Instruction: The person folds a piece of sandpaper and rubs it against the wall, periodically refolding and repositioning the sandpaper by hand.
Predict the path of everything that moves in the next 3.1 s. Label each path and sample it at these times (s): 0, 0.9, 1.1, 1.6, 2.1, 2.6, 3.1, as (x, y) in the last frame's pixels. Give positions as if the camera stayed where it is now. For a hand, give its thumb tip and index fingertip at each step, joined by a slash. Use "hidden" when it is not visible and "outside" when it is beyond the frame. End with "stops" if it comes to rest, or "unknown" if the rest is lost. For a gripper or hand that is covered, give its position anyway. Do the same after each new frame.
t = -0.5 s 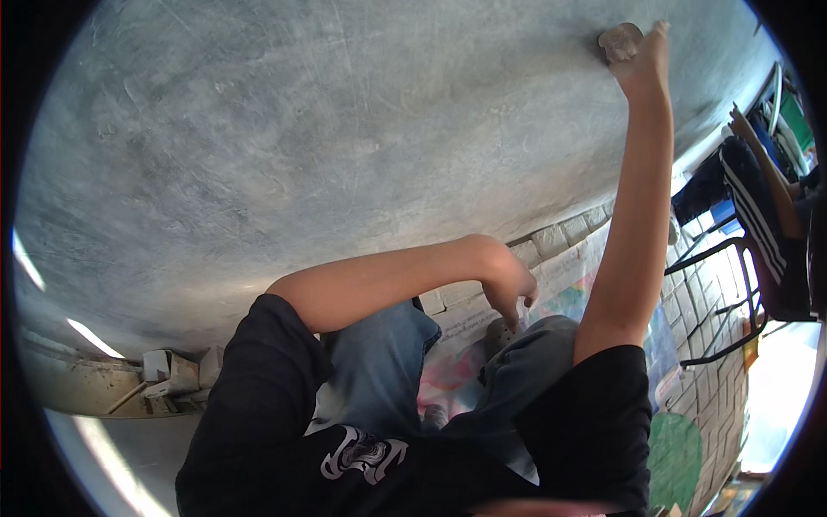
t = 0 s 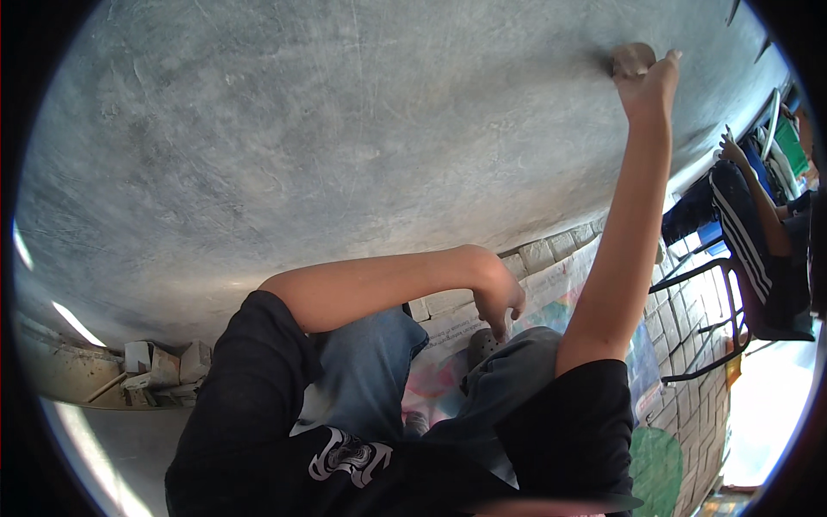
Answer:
folded brown sandpaper: (633, 58) (633, 58) (633, 46) (638, 57) (637, 54) (579, 25) hidden
right hand: (681, 55)/(644, 56) (677, 51)/(651, 63) (677, 51)/(646, 57) (679, 56)/(650, 66) (677, 59)/(652, 65) outside outside

